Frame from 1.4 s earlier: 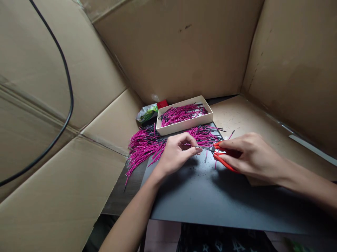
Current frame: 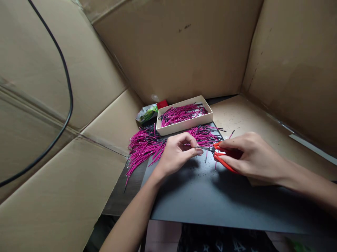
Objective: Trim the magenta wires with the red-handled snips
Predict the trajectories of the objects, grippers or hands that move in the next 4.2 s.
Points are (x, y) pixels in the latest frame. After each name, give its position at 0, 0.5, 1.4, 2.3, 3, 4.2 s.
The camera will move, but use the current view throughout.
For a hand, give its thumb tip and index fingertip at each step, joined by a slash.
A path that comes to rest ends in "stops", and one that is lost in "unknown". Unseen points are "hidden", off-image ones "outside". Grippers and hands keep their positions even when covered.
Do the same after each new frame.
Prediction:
small bunch of magenta wires: hidden hidden hidden (175, 140) (188, 138) (204, 145)
left hand: (204, 152)/(196, 150) (174, 137)/(169, 140) (185, 152)/(184, 153) (170, 140)/(174, 137) (188, 138)/(188, 140) (200, 147)/(204, 149)
right hand: (220, 155)/(216, 155) (220, 152)/(220, 154) (221, 151)/(223, 154) (221, 151)/(223, 154) (222, 152)/(226, 156) (221, 152)/(218, 151)

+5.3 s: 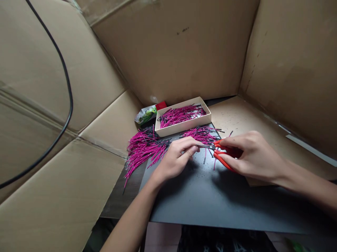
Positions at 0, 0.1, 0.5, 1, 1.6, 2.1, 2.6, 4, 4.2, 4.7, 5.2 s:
left hand: (199, 148)/(203, 153) (199, 147)/(203, 153) (199, 147)/(202, 151) (199, 148)/(204, 150) (198, 147)/(205, 149) (198, 147)/(206, 149) (199, 148)/(204, 153) (188, 146)/(190, 143) (197, 149)/(196, 151) (183, 150)/(179, 148) (197, 149)/(196, 149)

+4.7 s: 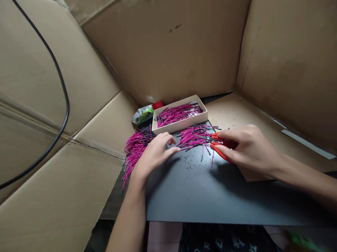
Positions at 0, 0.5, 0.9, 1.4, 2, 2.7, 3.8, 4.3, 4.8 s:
left hand: (180, 149)/(176, 148) (195, 148)/(194, 148) (189, 140)/(188, 141) (193, 143)/(191, 144) (194, 145)/(194, 145) (193, 145)/(194, 146) (193, 145)/(196, 147) (193, 144)/(196, 148) (195, 146)/(197, 148)
right hand: (216, 145)/(217, 147) (216, 146)/(220, 150) (218, 148)/(220, 150) (217, 150)/(216, 150) (217, 151)/(219, 154) (217, 151)/(221, 154) (217, 151)/(215, 150) stops

